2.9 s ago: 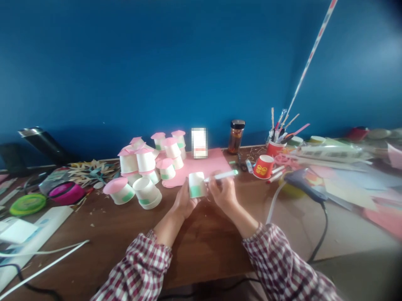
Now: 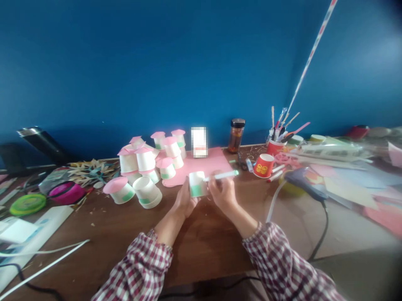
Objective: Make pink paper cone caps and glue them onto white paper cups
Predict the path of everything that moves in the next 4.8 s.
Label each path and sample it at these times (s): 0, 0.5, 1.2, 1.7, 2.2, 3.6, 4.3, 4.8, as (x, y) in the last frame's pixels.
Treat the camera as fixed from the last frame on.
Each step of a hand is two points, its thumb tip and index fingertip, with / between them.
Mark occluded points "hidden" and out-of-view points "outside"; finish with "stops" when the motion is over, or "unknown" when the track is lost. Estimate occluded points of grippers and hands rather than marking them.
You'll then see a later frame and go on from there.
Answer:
right hand: (211, 178)/(209, 180) (211, 179)/(208, 180) (211, 178)/(209, 180) (217, 173)/(214, 177) (217, 173)/(214, 176) (214, 173)/(212, 173) (217, 173)/(214, 171) (213, 174)/(210, 176)

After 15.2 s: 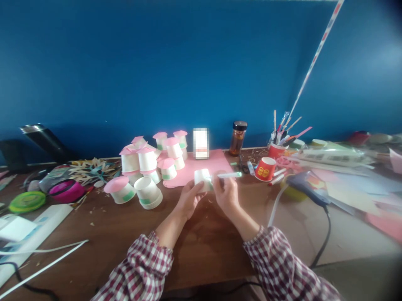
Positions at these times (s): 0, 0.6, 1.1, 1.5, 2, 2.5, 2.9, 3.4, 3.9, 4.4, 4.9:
left hand: (203, 182)/(205, 179) (204, 182)/(205, 179) (204, 182)/(205, 180) (204, 182)/(205, 179) (204, 181)/(205, 179) (203, 182)/(204, 179) (203, 182)/(204, 179) (203, 182)/(204, 180) (203, 182)/(204, 179) (201, 180)/(203, 179) (194, 178)/(200, 178)

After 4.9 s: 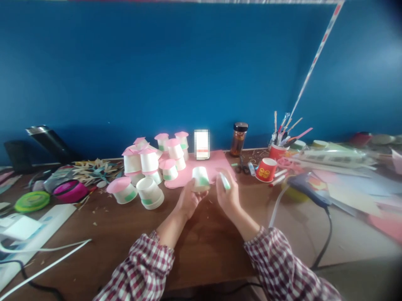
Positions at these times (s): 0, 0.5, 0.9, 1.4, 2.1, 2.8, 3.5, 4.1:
white marker with green end: (225, 181) (220, 184) (226, 180) (217, 187) (216, 190) (228, 180) (218, 183) (217, 185)
left hand: (196, 179)/(201, 179) (188, 176)/(197, 175) (184, 174)/(198, 175) (192, 176)/(201, 177) (194, 177)/(201, 178) (189, 177)/(197, 175) (184, 178)/(196, 175) (190, 178)/(193, 174)
right hand: (219, 176)/(215, 173) (215, 179)/(212, 174) (218, 176)/(213, 175) (211, 181)/(209, 174) (210, 183)/(208, 175) (214, 180)/(211, 177) (208, 185)/(207, 185) (207, 187)/(206, 187)

